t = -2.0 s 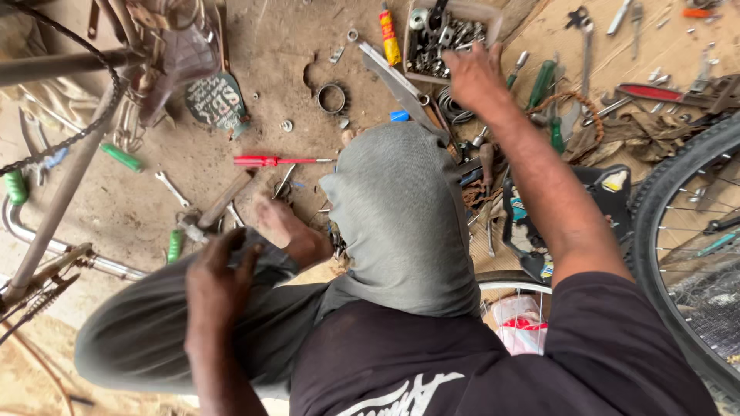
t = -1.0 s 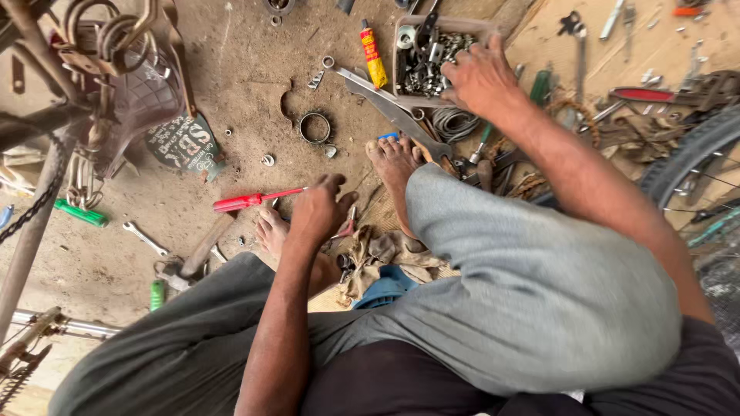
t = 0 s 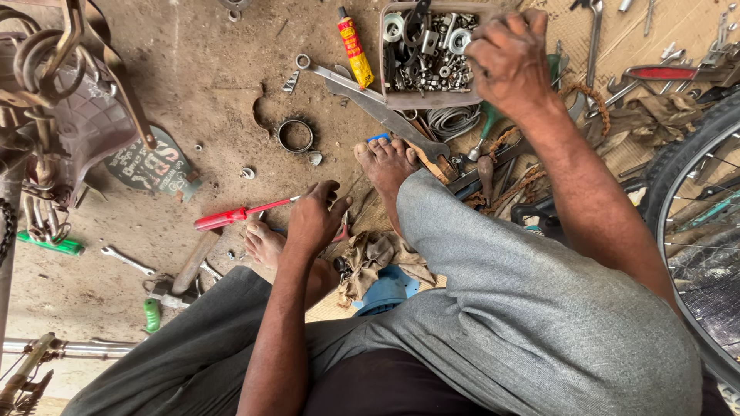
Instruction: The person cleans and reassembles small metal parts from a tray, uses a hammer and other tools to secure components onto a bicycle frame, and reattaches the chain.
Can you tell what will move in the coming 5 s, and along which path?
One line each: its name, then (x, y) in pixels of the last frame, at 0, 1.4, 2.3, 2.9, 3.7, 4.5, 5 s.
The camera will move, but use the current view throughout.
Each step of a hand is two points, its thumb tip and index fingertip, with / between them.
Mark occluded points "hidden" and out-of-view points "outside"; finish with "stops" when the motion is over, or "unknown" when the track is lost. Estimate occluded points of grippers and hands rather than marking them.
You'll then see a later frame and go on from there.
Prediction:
clear plastic tray of nuts and bolts: (442, 55) (446, 53) (450, 47) (446, 56) (459, 57) stops
right hand: (479, 55)/(476, 61) (501, 33)/(517, 14) (443, 78)/(457, 62) (509, 32)/(506, 34) (471, 87)/(471, 82) (487, 78)/(482, 84) (436, 67)/(443, 66)

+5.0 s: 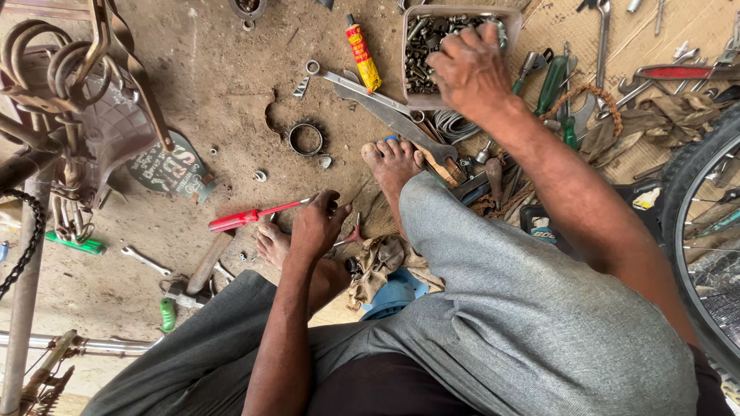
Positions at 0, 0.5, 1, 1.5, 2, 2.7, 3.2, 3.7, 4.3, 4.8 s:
clear plastic tray of nuts and bolts: (460, 58) (459, 61) (440, 71) (447, 63) stops
left hand: (348, 208)/(336, 196) (350, 208)/(338, 196) (397, 101)/(387, 83) (387, 106)/(386, 88) stops
right hand: (436, 70)/(444, 68) (482, 48)/(482, 47) (460, 52)/(453, 59) (440, 69)/(445, 74) (439, 57)/(426, 68) (436, 72)/(429, 73) (425, 94)/(415, 91) (473, 80)/(477, 81) (446, 68)/(435, 73) (423, 91)/(415, 92)

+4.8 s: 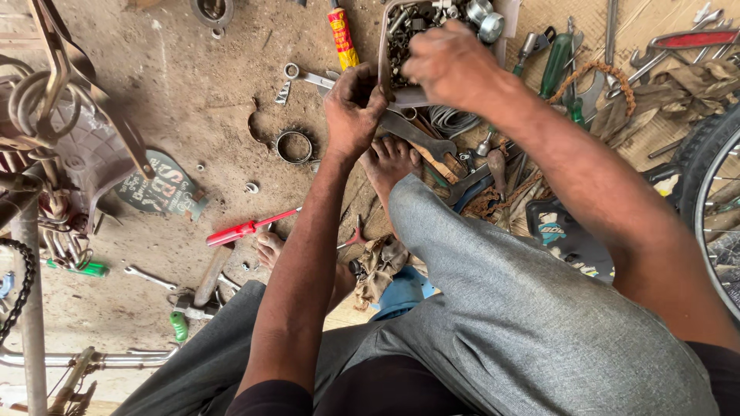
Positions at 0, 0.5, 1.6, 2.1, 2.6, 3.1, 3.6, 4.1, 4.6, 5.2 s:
clear plastic tray of nuts and bolts: (445, 49) (448, 45) (455, 45) (362, 62) stops
small metal sleeve nut: hidden (494, 78) (502, 58) hidden hidden hidden hidden hidden outside (148, 381)
small metal bracket with bolt: hidden hidden hidden hidden hidden hidden hidden (129, 241) (147, 409) (149, 390)
left hand: (382, 90)/(376, 72) (385, 87)/(380, 67) (390, 81)/(382, 58) (305, 164)/(297, 154) (193, 186)/(189, 179) (151, 181)/(164, 186) (109, 175)/(128, 176) (129, 233)/(137, 232) (161, 390)/(168, 367) (158, 397)/(139, 396)
right hand: (420, 73)/(411, 75) (505, 90)/(510, 72) (515, 62)/(510, 51) (588, 7)/(576, 9) (597, 6)/(584, 7) (560, 25)/(546, 23) (622, 163)/(603, 150) outside outside (162, 384)/(135, 379)

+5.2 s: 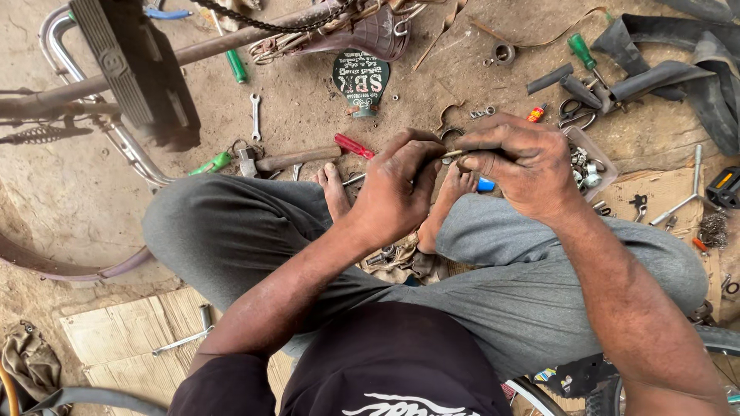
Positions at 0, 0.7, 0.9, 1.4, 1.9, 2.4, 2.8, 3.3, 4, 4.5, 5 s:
small metal sleeve nut: (472, 150) hidden hidden hidden hidden hidden hidden (474, 162) (475, 181) hidden hidden
small metal bracket with bolt: (444, 155) (445, 147) (442, 148) (450, 154) (444, 150) (445, 147) (441, 156) (451, 178) (453, 180) (422, 201) (433, 200)
left hand: (437, 164)/(441, 150) (435, 162)/(442, 145) (437, 158)/(441, 142) (442, 162)/(446, 148) (436, 157)/(440, 147) (433, 156)/(438, 147) (443, 181)/(436, 137) (444, 192)/(439, 164) (448, 198)/(436, 173) (413, 179)/(414, 194) (428, 191)/(425, 209)
right hand: (465, 160)/(464, 142) (458, 137)/(455, 128) (459, 134)/(447, 119) (460, 138)/(452, 116) (479, 147)/(444, 123) (464, 146)/(449, 137) (477, 156)/(475, 155) (481, 170)/(469, 156) (472, 193)/(474, 175) (431, 190)/(429, 189) (441, 209)/(441, 202)

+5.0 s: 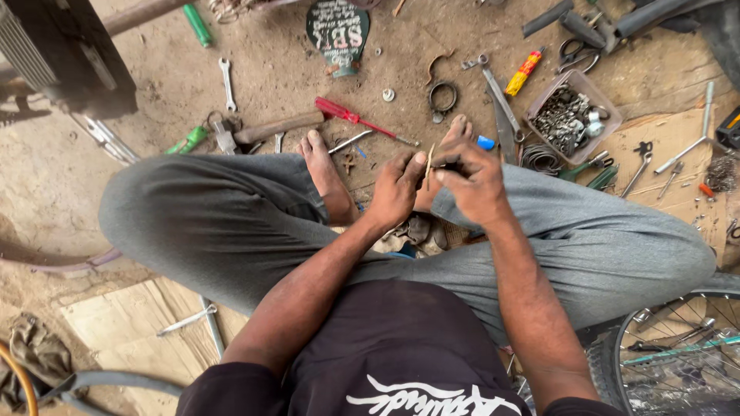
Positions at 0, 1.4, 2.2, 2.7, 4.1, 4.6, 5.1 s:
small metal sleeve nut: hidden hidden hidden hidden (518, 136) (493, 133) (486, 134)
small metal bracket with bolt: (429, 163) (441, 158) (437, 160) (439, 166) (428, 135) stops
left hand: (423, 154)/(421, 174) (432, 149)/(428, 165) (434, 155)/(433, 170) (438, 154)/(440, 157) (434, 136)/(435, 145) (430, 132)/(430, 130) (434, 132)/(435, 130)
right hand: (439, 173)/(439, 165) (454, 166)/(453, 153) (442, 172)/(438, 164) (443, 169)/(451, 162) (521, 143)/(524, 130) (492, 143)/(501, 123) (483, 142)/(493, 132)

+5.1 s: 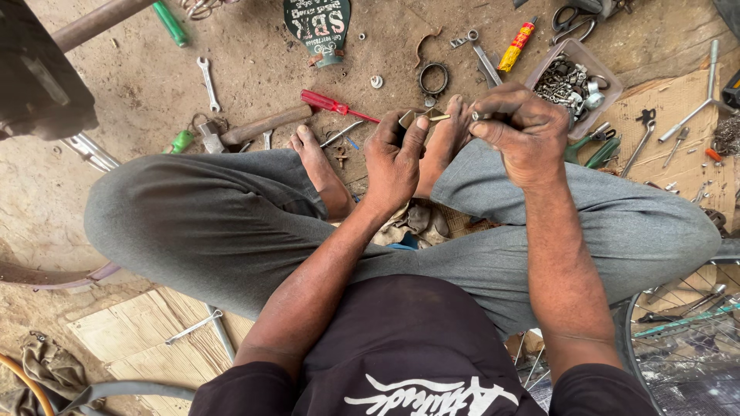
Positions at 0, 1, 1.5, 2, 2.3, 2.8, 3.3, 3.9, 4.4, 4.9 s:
small metal sleeve nut: (478, 117) (462, 124) (457, 125) (453, 127) (450, 125) (446, 122) (449, 123) hidden hidden (446, 133)
left hand: (424, 119)/(425, 117) (426, 125)/(418, 121) (421, 125)/(411, 124) (419, 126)/(405, 130) (422, 128)/(412, 124) (417, 122)/(405, 124) (418, 125)/(407, 122) (419, 127)/(405, 128) (420, 126)/(410, 123) (419, 129)/(410, 130)
right hand: (475, 125)/(485, 115) (445, 127)/(451, 120) (445, 117)/(445, 125) (436, 128)/(444, 119) (447, 117)/(447, 127) (434, 133)/(445, 122) (440, 131)/(446, 127) (435, 130)/(442, 121) (448, 117)/(452, 136) (436, 137)/(443, 127)

